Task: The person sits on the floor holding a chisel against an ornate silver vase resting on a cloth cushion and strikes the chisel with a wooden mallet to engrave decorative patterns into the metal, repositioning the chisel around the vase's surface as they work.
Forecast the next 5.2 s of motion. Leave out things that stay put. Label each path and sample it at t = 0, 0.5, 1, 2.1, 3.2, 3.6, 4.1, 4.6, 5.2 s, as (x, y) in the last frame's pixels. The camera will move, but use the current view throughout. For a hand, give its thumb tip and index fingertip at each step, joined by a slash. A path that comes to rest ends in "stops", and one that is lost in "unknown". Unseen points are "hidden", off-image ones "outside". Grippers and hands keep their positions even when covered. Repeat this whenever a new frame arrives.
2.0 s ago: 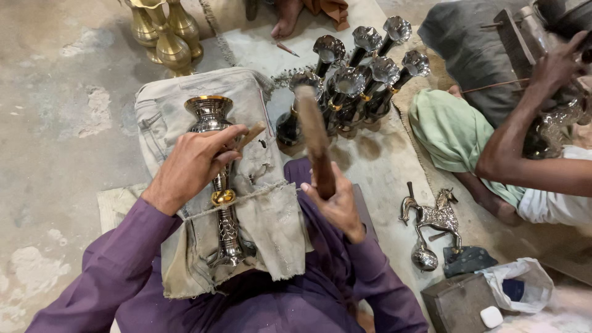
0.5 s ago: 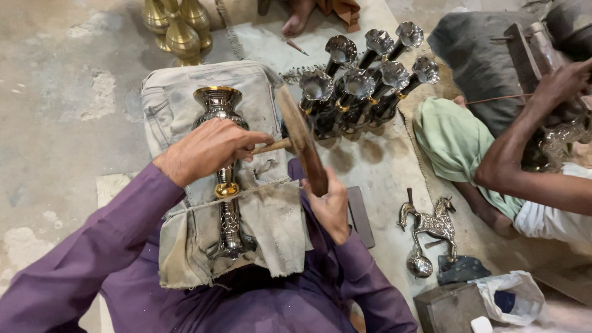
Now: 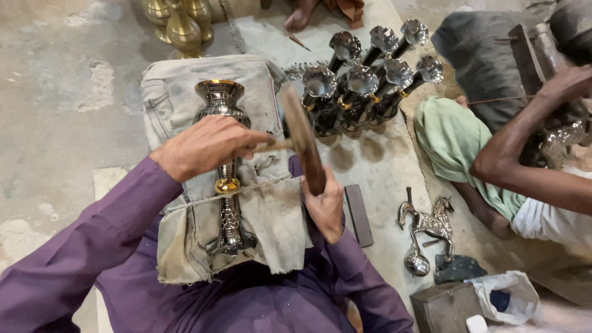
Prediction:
wooden mallet stick: (303, 141) (345, 139) (352, 139) (296, 128) (290, 112) (307, 87) (335, 89) (357, 128) (333, 137)
wooden-handled engraving chisel: (266, 146) (268, 146) (268, 144) (256, 136) (235, 127) (237, 130) (253, 126) (267, 134) (268, 141)
left hand: (251, 152)/(270, 136) (253, 153)/(274, 135) (255, 153)/(273, 133) (245, 152)/(254, 125) (237, 143)/(234, 119) (235, 142)/(232, 121) (247, 141)/(250, 115) (255, 145)/(269, 122) (256, 149)/(275, 131)
right hand: (300, 179)/(311, 170) (311, 174)/(325, 160) (312, 175)/(322, 164) (336, 164)/(330, 146) (335, 138)/(319, 102) (333, 141)/(329, 99) (325, 143)/(327, 127) (317, 165)/(328, 150) (314, 171)/(324, 159)

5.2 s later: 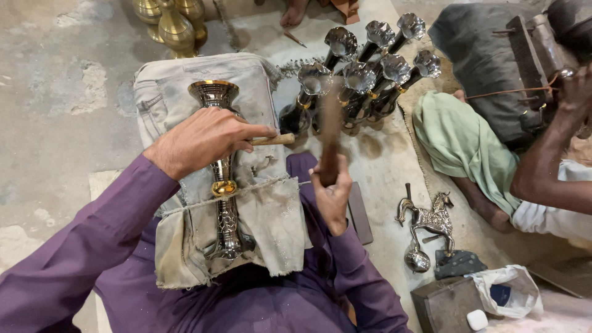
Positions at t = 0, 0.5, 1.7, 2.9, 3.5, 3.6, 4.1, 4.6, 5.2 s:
wooden mallet stick: (330, 134) (310, 148) (302, 120) (302, 125) (336, 124) (319, 111) (344, 118) (350, 108) (282, 112)
wooden-handled engraving chisel: (265, 141) (265, 144) (252, 126) (236, 128) (244, 122) (251, 123) (260, 130) (257, 128) (233, 119)
left hand: (253, 149)/(272, 131) (251, 148)/(272, 132) (246, 142)/(247, 115) (234, 142)/(234, 117) (237, 137)/(243, 111) (241, 139)/(251, 113) (248, 142)/(262, 119) (246, 139)/(257, 118) (232, 134)/(228, 107)
right hand: (312, 169)/(322, 157) (313, 173)/(321, 162) (337, 148)/(331, 130) (345, 144)/(335, 117) (288, 178)/(296, 175) (301, 167)/(309, 153) (316, 165)/(331, 141) (325, 159)/(336, 144) (332, 142)/(318, 106)

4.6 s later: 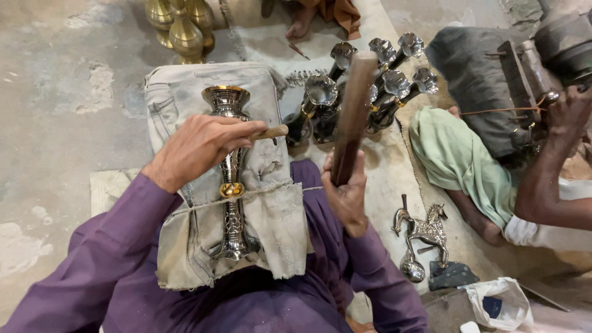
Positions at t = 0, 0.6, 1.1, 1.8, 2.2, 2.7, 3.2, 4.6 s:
wooden mallet stick: (352, 118) (288, 119) (297, 115) (266, 109) (272, 95) (312, 102) (311, 108) (316, 136)
wooden-handled engraving chisel: (263, 134) (240, 124) (227, 122) (220, 127) (234, 121) (251, 129) (254, 131) (267, 135)
left hand: (251, 144)/(263, 124) (238, 139)/(236, 112) (234, 137)/(222, 112) (231, 137)/(214, 114) (236, 138)/(228, 110) (247, 144)/(251, 116) (246, 145)/(254, 121) (254, 143)/(270, 123)
right hand: (326, 167)/(337, 153) (334, 150)/(324, 115) (333, 151)/(328, 111) (316, 129)/(304, 87) (320, 114)/(320, 83) (331, 141)/(337, 111) (326, 146)/(334, 123) (324, 176)/(333, 154)

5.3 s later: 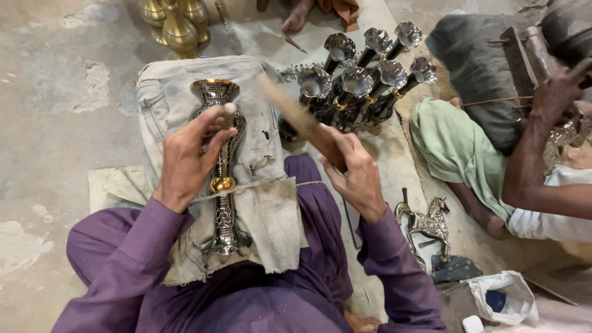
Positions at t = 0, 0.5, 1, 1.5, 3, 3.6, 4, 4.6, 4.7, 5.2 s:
wooden mallet stick: (304, 125) (293, 116) (291, 116) (294, 118) (359, 149) (308, 76) (276, 87) (341, 113) (306, 126) (299, 139)
wooden-handled engraving chisel: (228, 117) (218, 126) (223, 124) (239, 122) (233, 106) (234, 107) (237, 111) (261, 125) (261, 127) (262, 120)
left hand: (228, 131)/(224, 105) (227, 132)/(215, 116) (231, 132)/(222, 115) (236, 134)/(237, 106) (234, 127)/(228, 96) (234, 126)/(230, 96) (237, 129)/(234, 100) (250, 136)/(263, 112) (250, 138)/(266, 113) (251, 131)/(264, 108)
right hand: (323, 161)/(326, 126) (335, 120)/(309, 92) (327, 127)/(315, 100) (330, 136)/(321, 111) (305, 177)/(316, 167) (325, 134)/(335, 85) (327, 115)/(317, 79) (324, 155)/(332, 138) (323, 163)/(331, 141) (299, 177)/(311, 144)

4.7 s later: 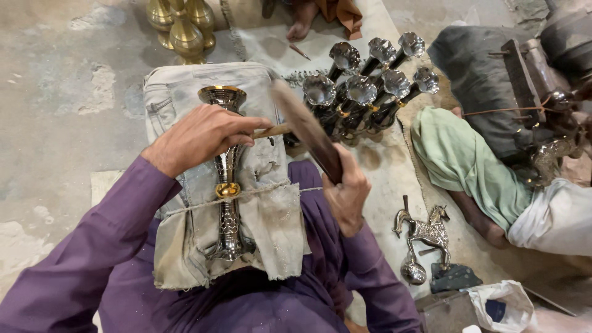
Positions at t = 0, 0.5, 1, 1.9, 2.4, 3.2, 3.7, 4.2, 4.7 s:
wooden mallet stick: (309, 132) (302, 145) (322, 149) (358, 105) (323, 98) (305, 108) (360, 141) (331, 112) (314, 116)
wooden-handled engraving chisel: (265, 132) (266, 126) (270, 135) (259, 123) (249, 122) (249, 122) (207, 100) (240, 109) (258, 121)
left hand: (254, 144)/(270, 119) (255, 137)/(269, 114) (255, 141)/(273, 125) (249, 137)/(259, 110) (244, 137)/(245, 108) (243, 138)/(246, 111) (220, 120)/(206, 95) (239, 128)/(241, 97) (249, 136)/(263, 109)
right hand: (326, 169)/(334, 147) (301, 183)/(314, 151) (320, 185)/(325, 166) (330, 151)/(338, 130) (334, 146)/(344, 106) (343, 141)/(340, 113) (309, 188)/(325, 158) (321, 168)/(328, 149) (335, 157)/(342, 123)

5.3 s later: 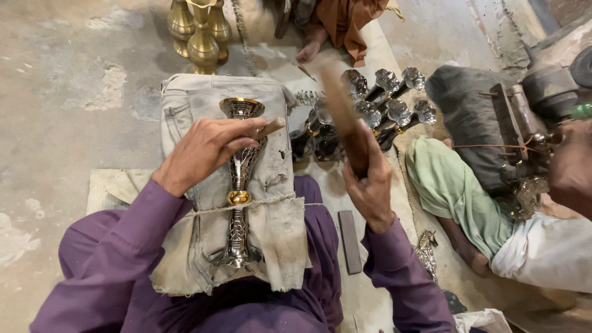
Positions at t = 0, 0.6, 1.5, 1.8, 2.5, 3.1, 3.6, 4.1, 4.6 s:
wooden mallet stick: (345, 120) (301, 106) (279, 101) (283, 96) (288, 101) (302, 112) (309, 133) (299, 162) (346, 150)
wooden-handled engraving chisel: (265, 130) (245, 122) (222, 124) (221, 125) (229, 126) (252, 127) (256, 135) (277, 132) (279, 142)
left hand: (256, 146)/(267, 119) (242, 138)/(239, 110) (239, 136)/(218, 114) (238, 136)/(216, 116) (242, 138)/(226, 117) (246, 144)/(248, 115) (250, 149)/(259, 125) (261, 144)/(279, 123) (261, 147)/(281, 133)
right hand: (347, 159)/(366, 121) (344, 130)/(329, 92) (328, 107)/(304, 76) (325, 90)/(284, 63) (323, 96)/(295, 77) (344, 144)/(343, 110) (350, 154)/(348, 128) (320, 194)/(315, 158) (332, 182)/(345, 164)

